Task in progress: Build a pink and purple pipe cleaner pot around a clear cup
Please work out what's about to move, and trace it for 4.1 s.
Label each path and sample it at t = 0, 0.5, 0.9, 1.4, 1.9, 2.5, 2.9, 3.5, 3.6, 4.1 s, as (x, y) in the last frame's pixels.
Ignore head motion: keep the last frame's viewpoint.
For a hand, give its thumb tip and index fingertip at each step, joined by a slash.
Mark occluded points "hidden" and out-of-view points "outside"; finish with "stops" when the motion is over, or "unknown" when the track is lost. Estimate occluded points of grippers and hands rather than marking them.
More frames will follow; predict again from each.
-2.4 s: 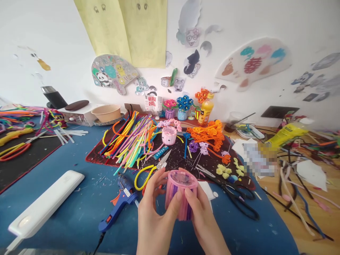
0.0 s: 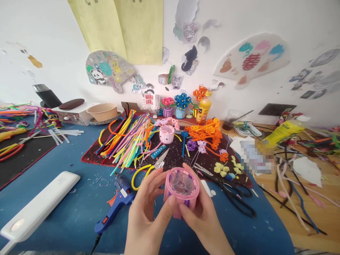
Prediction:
pink and purple pipe cleaner pot: (181, 192) (184, 188) (187, 186) (186, 184) (183, 191) (187, 193) (187, 198) (188, 201) (188, 201) (183, 182)
left hand: (172, 191)/(161, 172) (186, 200)/(169, 172) (186, 199)/(173, 170) (179, 196)/(173, 173) (180, 198)/(171, 176) (175, 196)/(175, 180) (174, 200)/(177, 180) (159, 183)/(155, 192) (160, 183)/(157, 195) (161, 180)/(165, 191)
right hand: (175, 200)/(182, 168) (170, 201)/(188, 171) (173, 196)/(194, 171) (175, 197)/(186, 168) (189, 217)/(182, 168) (189, 221)/(184, 172) (187, 225)/(184, 176) (185, 230)/(187, 176) (185, 229)/(187, 176) (179, 188)/(188, 169)

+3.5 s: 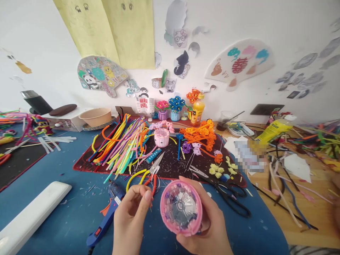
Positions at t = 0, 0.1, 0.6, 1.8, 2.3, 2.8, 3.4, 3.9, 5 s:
pink and purple pipe cleaner pot: (182, 208) (182, 207) (178, 187) (171, 183) (171, 183) (171, 183) (171, 183) (171, 183) (174, 185)
left hand: (152, 190)/(149, 200) (153, 190)/(150, 202) (154, 188)/(159, 198) (170, 203)/(175, 194) (174, 206)/(177, 196) (173, 210)/(177, 198) (170, 196)/(177, 191) (174, 192)/(181, 188) (166, 186)/(166, 174)
right hand: (178, 239)/(180, 182) (177, 238)/(180, 181) (174, 193)/(183, 173) (177, 195)/(173, 201) (179, 195)/(176, 203) (187, 194)/(184, 198) (183, 188)/(180, 197) (180, 188)/(176, 193) (165, 194)/(173, 168)

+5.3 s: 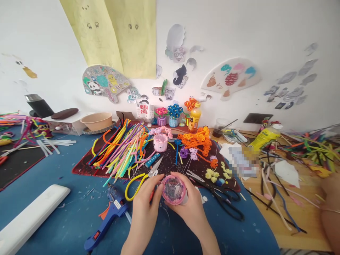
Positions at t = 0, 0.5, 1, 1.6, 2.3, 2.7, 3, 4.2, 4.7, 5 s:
pink and purple pipe cleaner pot: (174, 191) (174, 190) (170, 178) (177, 177) (175, 182) (175, 182) (174, 183) (176, 187) (177, 189) (183, 184)
left hand: (162, 185)/(163, 180) (149, 191)/(153, 189) (164, 174)/(160, 155) (168, 186)/(166, 167) (163, 187)/(175, 175) (166, 190)/(180, 183) (165, 188)/(178, 184) (169, 194)/(176, 185) (167, 198)/(177, 190) (161, 196)/(160, 177)
right hand: (167, 198)/(172, 174) (184, 192)/(184, 163) (188, 180)/(175, 168) (182, 184)/(180, 163) (179, 183)/(180, 163) (180, 182)/(177, 164) (177, 183)/(174, 164) (179, 192)/(176, 167) (182, 194)/(176, 169) (188, 188)/(184, 162)

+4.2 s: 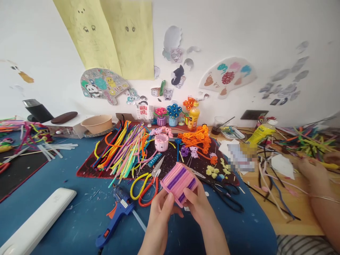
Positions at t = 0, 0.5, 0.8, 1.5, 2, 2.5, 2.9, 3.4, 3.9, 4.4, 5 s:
pink and purple pipe cleaner pot: (180, 184) (181, 186) (186, 181) (180, 182) (178, 181) (181, 180) (181, 182) (182, 183) (181, 171) (176, 161) (173, 165)
left hand: (174, 191)/(180, 182) (172, 195)/(180, 187) (167, 193)/(163, 176) (170, 196)/(158, 177) (173, 199)/(160, 181) (172, 196)/(167, 183) (171, 197)/(176, 199) (172, 199)/(178, 202) (167, 195)/(166, 201) (167, 175)/(164, 166) (179, 172)/(163, 162)
right hand: (183, 188)/(178, 166) (186, 190)/(179, 167) (192, 184)/(186, 161) (181, 183)/(181, 163) (189, 172)/(183, 159) (185, 170)/(179, 162) (185, 169)/(178, 163) (186, 169)/(179, 163) (185, 164)/(180, 156) (181, 155)/(177, 150) (180, 155)/(174, 154)

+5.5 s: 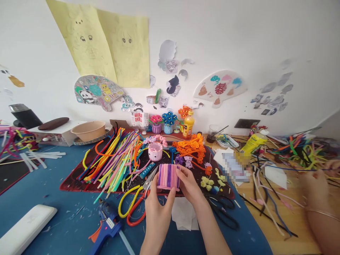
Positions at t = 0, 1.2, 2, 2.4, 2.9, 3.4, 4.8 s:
left hand: (171, 186)/(159, 173) (171, 187)/(155, 171) (168, 186)/(159, 173) (170, 186)/(155, 172) (168, 186)/(158, 174) (168, 187)/(156, 174) (164, 191)/(154, 175)

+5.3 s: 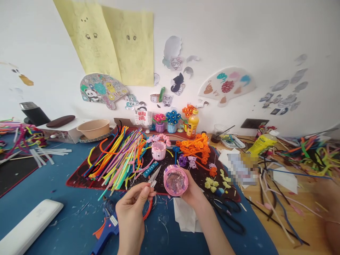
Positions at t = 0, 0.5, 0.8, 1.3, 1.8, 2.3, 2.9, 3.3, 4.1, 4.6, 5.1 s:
left hand: (150, 186)/(147, 186) (123, 209)/(123, 219) (154, 192)/(153, 203) (155, 192)/(151, 197) (151, 186)/(153, 198) (156, 191)/(154, 200) (159, 189)/(159, 197) (166, 191)/(167, 193) (165, 192)/(167, 192) (164, 196)/(170, 195) (161, 196)/(164, 194)

